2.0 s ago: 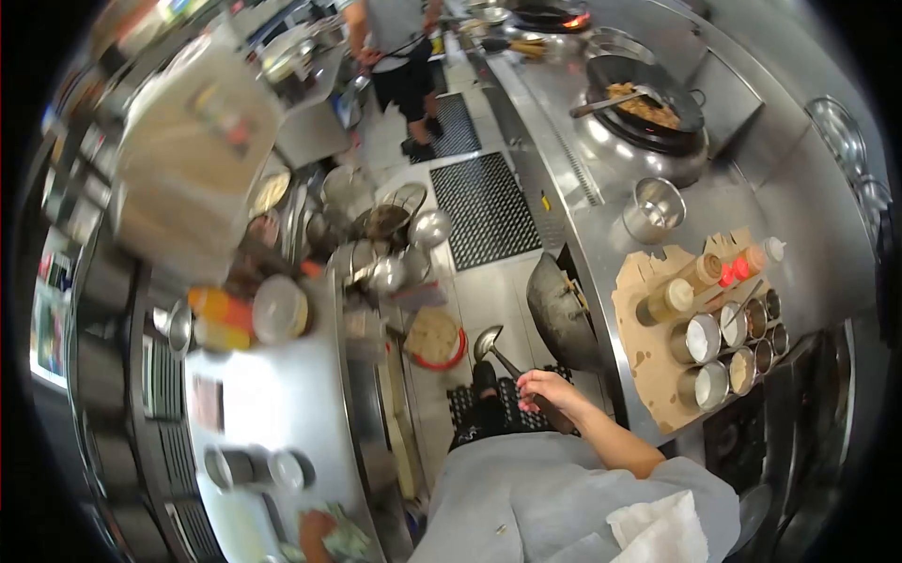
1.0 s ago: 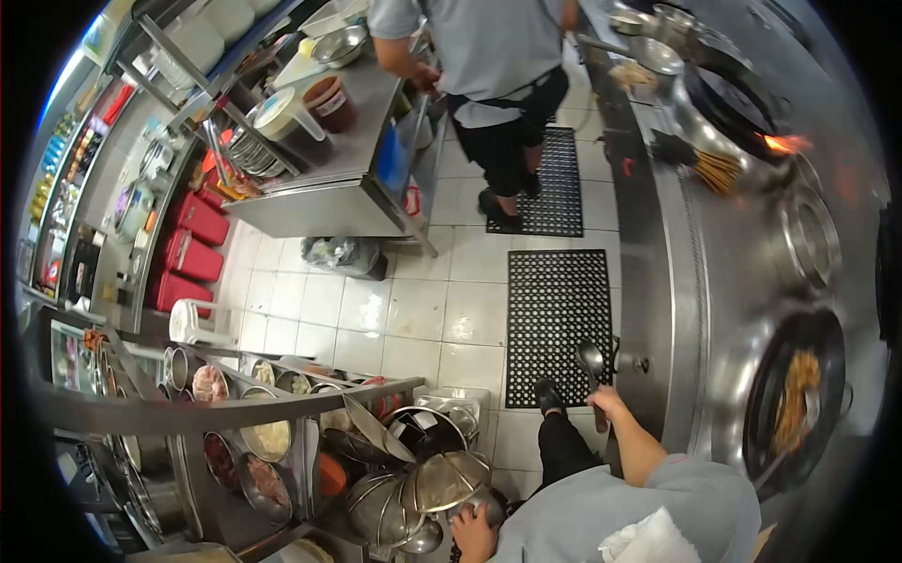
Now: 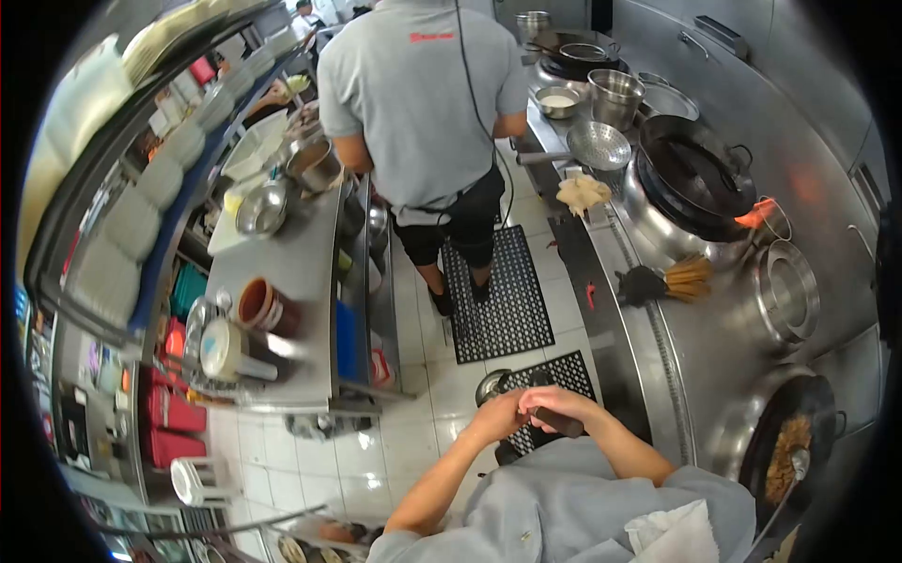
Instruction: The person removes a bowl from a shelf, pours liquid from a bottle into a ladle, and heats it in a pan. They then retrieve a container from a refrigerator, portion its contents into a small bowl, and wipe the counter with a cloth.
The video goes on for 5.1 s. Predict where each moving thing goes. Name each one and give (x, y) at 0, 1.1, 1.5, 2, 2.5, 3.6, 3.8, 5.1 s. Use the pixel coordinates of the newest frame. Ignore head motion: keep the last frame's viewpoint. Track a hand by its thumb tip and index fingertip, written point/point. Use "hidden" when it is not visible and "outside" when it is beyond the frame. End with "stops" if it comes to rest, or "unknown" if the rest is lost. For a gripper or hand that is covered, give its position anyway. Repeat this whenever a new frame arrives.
long steel ladle: (519, 400) (460, 172) (470, 127) (451, 92) (445, 63) (417, 34) (416, 34) (427, 29)
small metal sauce spoon: hidden hidden hidden hidden (465, 39) (466, 45) (468, 46) (457, 20)
left hand: (526, 413)/(526, 397) (464, 172)/(461, 173) (472, 126)/(470, 129) (454, 90)/(454, 91) (436, 64)/(438, 65) (405, 29)/(404, 33) (406, 30)/(405, 33) (418, 29)/(420, 33)
right hand: (527, 399)/(524, 409) (465, 67)/(468, 62) (513, 156)/(514, 159) (477, 56)/(477, 55) (471, 38)/(471, 36) (468, 42)/(468, 45) (472, 42)/(471, 44) (455, 20)/(454, 19)

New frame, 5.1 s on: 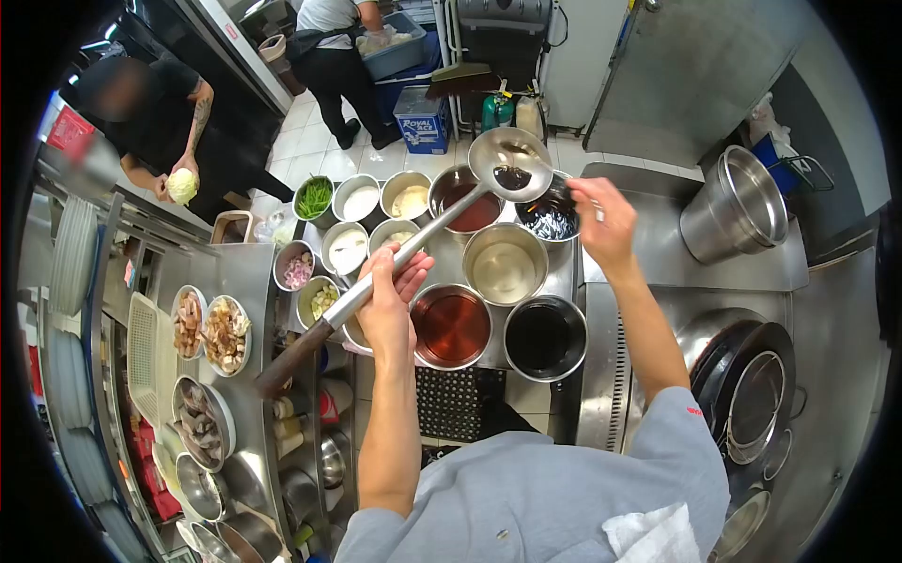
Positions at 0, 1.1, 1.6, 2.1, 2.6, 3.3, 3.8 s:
long steel ladle: (430, 232) (289, 552) outside outside outside outside hidden
left hand: (384, 252)/(397, 246) (279, 557)/(287, 546) outside outside outside outside unknown
right hand: (573, 190)/(569, 184) (602, 180)/(601, 173) outside outside unknown

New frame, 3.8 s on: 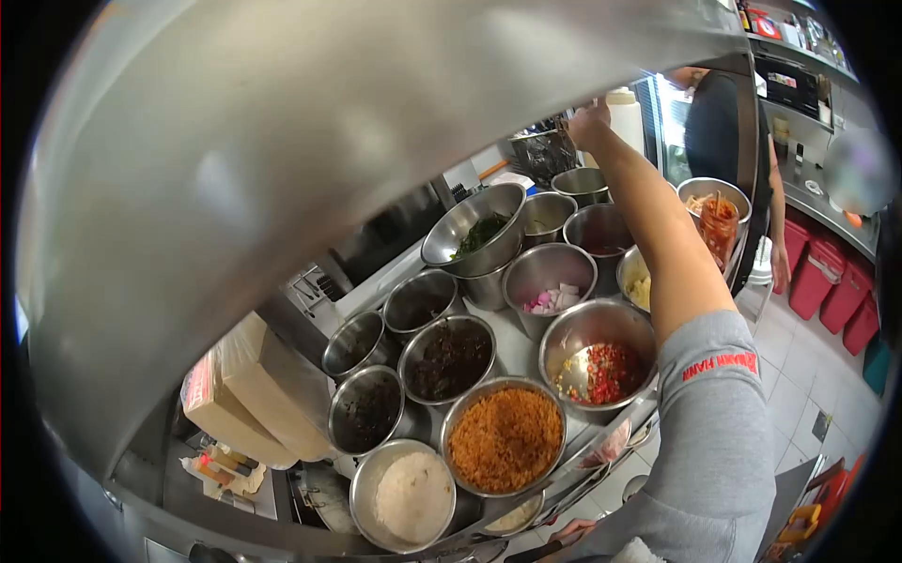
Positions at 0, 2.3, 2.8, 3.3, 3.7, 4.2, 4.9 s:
small tan squeeze bottle: hidden (577, 139) (581, 141) (569, 115) (785, 236) (743, 476) (745, 470)
right hand: (571, 120)/(577, 118) (571, 145)/(582, 123) (577, 135)/(582, 121) (555, 112)/(562, 71) (767, 263)/(800, 156) (725, 498)/(717, 469) (726, 490)/(721, 473)

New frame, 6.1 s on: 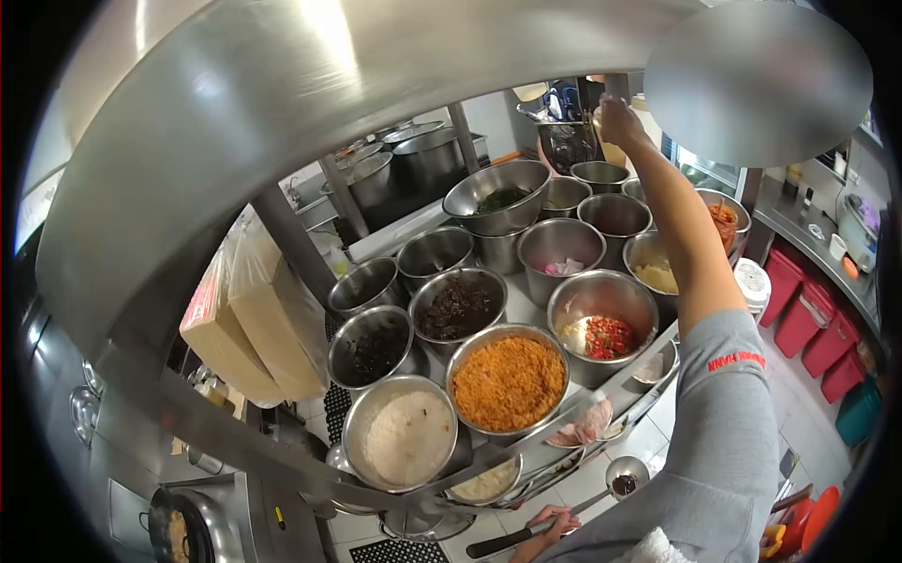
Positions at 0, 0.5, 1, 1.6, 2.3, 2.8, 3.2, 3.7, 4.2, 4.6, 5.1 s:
long steel ladle: (575, 511) (560, 522) outside outside (235, 443) (281, 417) (292, 361) (290, 298) (276, 263) (242, 274) (237, 293)
left hand: (568, 516)/(569, 512) (554, 523)/(558, 521) outside outside (252, 460)/(244, 451) (304, 447)/(310, 447) (300, 404)/(303, 408) (295, 343)/(297, 349) (270, 327)/(275, 329) (267, 340)/(271, 344) (269, 343)/(270, 337)
right hand: (604, 118)/(602, 106) (590, 126)/(593, 103) outside/(554, 552) outside (227, 478)/(232, 475) (271, 457)/(279, 454) (282, 390)/(289, 388) (282, 315)/(287, 315) (284, 263)/(285, 264) (256, 262)/(256, 265) (251, 276)/(249, 278)

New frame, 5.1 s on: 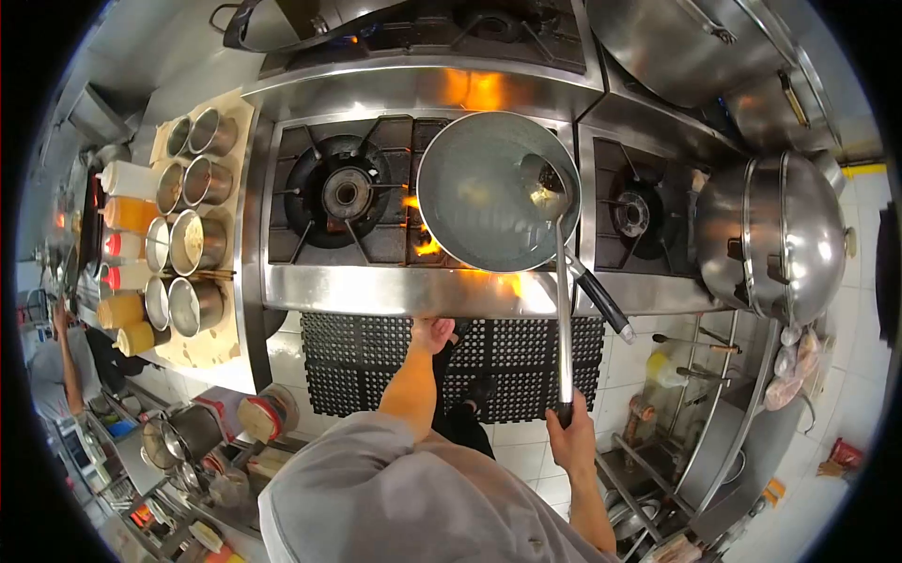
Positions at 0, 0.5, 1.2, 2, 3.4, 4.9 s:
long steel ladle: (564, 289) (560, 331) (569, 360) (611, 324) (596, 311) (541, 342)
large squeeze bottle of olive-yellow liquid: (142, 336) (142, 336) (142, 336) (142, 336) (142, 336) (137, 363)
red gas valve lever: (437, 322) (392, 308) stops
left hand: (420, 307)/(439, 311) (397, 403)/(403, 414) (381, 434)/(387, 437) (499, 387)/(500, 381) (361, 302)/(356, 264) (140, 356)/(131, 354)
right hand: (551, 414)/(569, 387) (600, 406)/(588, 383) (617, 409)/(603, 397) (632, 400)/(635, 356) (605, 396)/(621, 357) (536, 428)/(560, 393)

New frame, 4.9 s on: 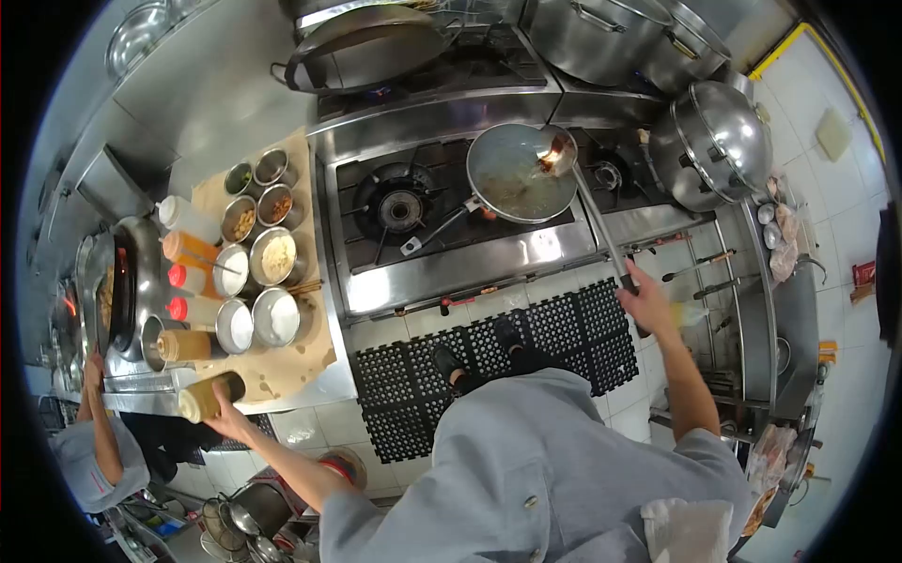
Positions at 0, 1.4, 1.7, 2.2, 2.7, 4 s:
long steel ladle: (598, 222) (627, 222) (629, 219) (605, 208) (610, 217) (627, 209)
large squeeze bottle of olive-yellow liquid: (210, 396) (552, 182) (571, 180) (566, 183) (554, 188) (559, 174)
left hand: (214, 386)/(198, 392) (505, 204)/(495, 172) (524, 209)/(500, 175) (522, 208)/(471, 185) (511, 226)/(461, 190) (527, 198)/(510, 163)
right hand: (622, 286)/(624, 254) (664, 281)/(648, 254) (669, 272)/(651, 252) (639, 279)/(638, 248) (659, 268)/(641, 248) (677, 269)/(661, 241)

